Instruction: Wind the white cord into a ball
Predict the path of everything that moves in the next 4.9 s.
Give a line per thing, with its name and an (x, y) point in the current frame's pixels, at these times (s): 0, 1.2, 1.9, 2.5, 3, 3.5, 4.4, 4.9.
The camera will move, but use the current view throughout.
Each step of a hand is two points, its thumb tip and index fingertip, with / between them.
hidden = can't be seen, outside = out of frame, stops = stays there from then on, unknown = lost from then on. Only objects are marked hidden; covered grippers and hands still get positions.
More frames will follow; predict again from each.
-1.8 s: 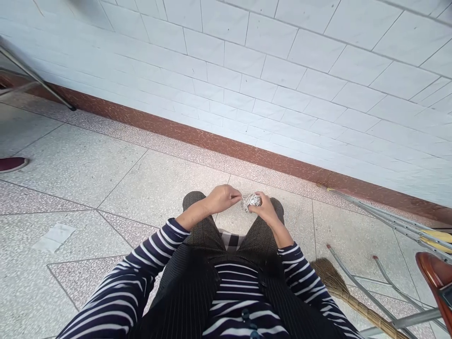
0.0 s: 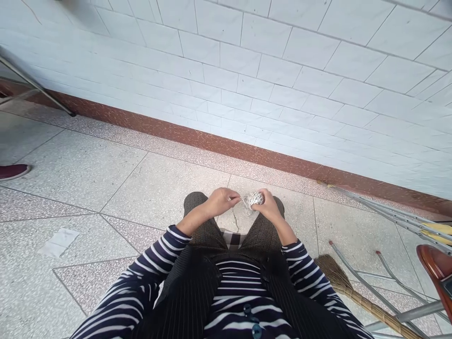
ball of white cord: (254, 200) (265, 183) (253, 197) (242, 221) (257, 196) (242, 213) (256, 192) (245, 205)
left hand: (240, 200)/(236, 207) (240, 216)/(234, 224) (241, 210)/(236, 219) (241, 208)/(237, 213) (243, 211)/(235, 220) (241, 200)/(240, 204) (242, 209)/(237, 216) (238, 204)/(238, 208)
right hand: (253, 205)/(257, 193) (260, 193)/(268, 178) (259, 204)/(257, 188) (247, 222)/(244, 214) (260, 204)/(257, 183) (247, 215)/(244, 206) (252, 197)/(260, 184) (254, 215)/(246, 194)

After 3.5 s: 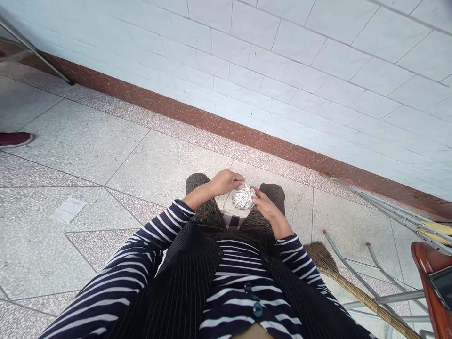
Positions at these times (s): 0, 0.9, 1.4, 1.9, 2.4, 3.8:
ball of white cord: (244, 197) (260, 178) (248, 190) (253, 184) (243, 202) (249, 203)
left hand: (244, 184)/(243, 188) (244, 193)/(238, 200) (240, 188)/(240, 192) (242, 199)/(237, 204) (243, 186)/(244, 191) (243, 191)/(241, 193)
right hand: (248, 199)/(246, 190) (255, 182)/(264, 170) (256, 200)/(250, 179) unknown

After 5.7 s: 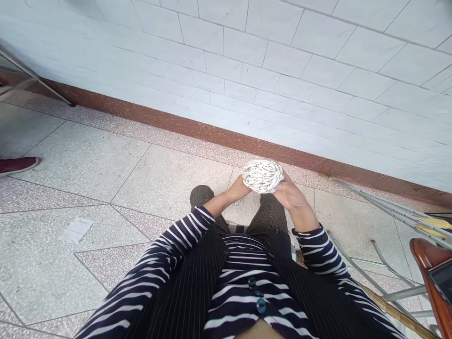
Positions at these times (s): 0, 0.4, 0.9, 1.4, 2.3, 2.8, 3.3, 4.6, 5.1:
ball of white cord: (263, 176) (272, 167) (243, 203) (263, 178) (271, 176) (247, 209) (263, 184) (247, 202) (251, 202)
right hand: (271, 185)/(266, 162) (270, 174)/(277, 158) (252, 209)/(244, 190) (261, 186)/(265, 171) (269, 186)/(274, 171) (256, 217)/(248, 198) (261, 195)/(264, 179) (253, 216)/(251, 191) (251, 209)/(253, 191)

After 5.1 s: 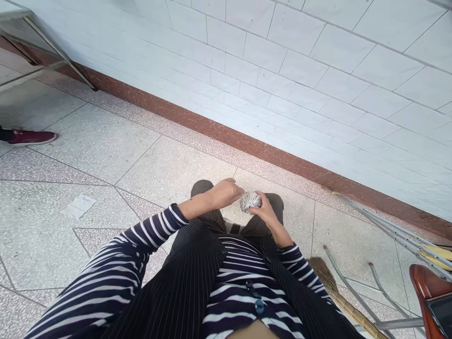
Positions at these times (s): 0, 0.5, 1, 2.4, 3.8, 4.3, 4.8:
ball of white cord: (251, 202) (254, 201) (255, 203) (265, 186) (244, 216) (263, 190) (244, 211)
left hand: (241, 196)/(237, 201) (242, 196)/(243, 201) (244, 201)/(241, 207) (239, 213)/(233, 220) unknown
right hand: (249, 209)/(254, 192) (261, 213)/(256, 191) (253, 209)/(258, 194) (263, 195)/(271, 179) (250, 221)/(245, 205) (267, 200)/(268, 177) (249, 214)/(249, 201)

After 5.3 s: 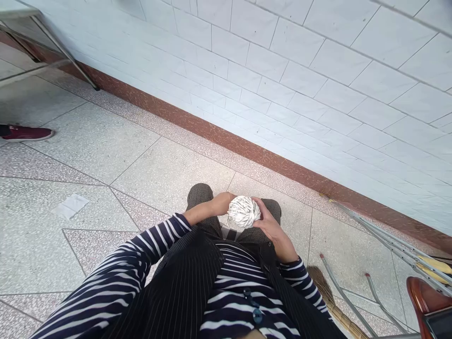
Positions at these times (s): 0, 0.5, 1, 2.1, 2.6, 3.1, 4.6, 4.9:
ball of white cord: (244, 212) (243, 213) (259, 202) (244, 215) (256, 199) (246, 211) (272, 189) (255, 204)
left hand: (236, 208)/(238, 210) (236, 209)/(236, 210) (242, 208)/(238, 213) (244, 208)/(240, 212) (240, 211)/(235, 218) (241, 205)/(236, 209) (245, 210)/(237, 216) (246, 200)/(241, 207)
right hand: (249, 224)/(249, 198) (250, 225)/(248, 197) (254, 207)/(263, 194) (244, 222)/(247, 205) (260, 210)/(262, 190) (247, 218)/(250, 203) (268, 200)/(278, 180) (252, 214)/(256, 194)

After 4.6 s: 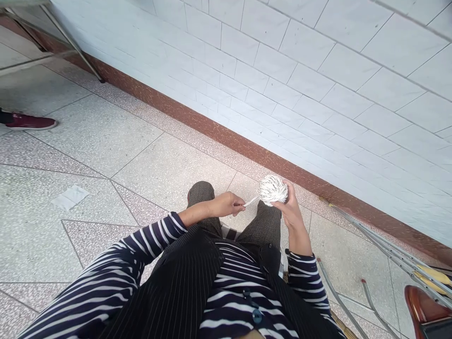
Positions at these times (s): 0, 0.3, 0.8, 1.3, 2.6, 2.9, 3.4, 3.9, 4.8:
ball of white cord: (273, 190) (255, 205) (254, 208) (259, 200) (247, 206) (248, 205) (246, 205) (240, 212) (235, 207)
left hand: (245, 210)/(236, 216) (246, 200)/(241, 207) (246, 200)/(246, 205) (247, 213)/(240, 219) (242, 192)/(241, 199) (240, 191)/(244, 195) (246, 206)/(245, 193) (246, 206)/(244, 196) (238, 200)/(234, 202)
right hand: (269, 201)/(280, 182) (251, 214)/(256, 194) (261, 221)/(258, 194) (254, 208)/(264, 191) (252, 217)/(250, 196) (253, 215)/(248, 196) (258, 207)/(252, 194) (251, 196)/(246, 200) (242, 197)/(239, 206)

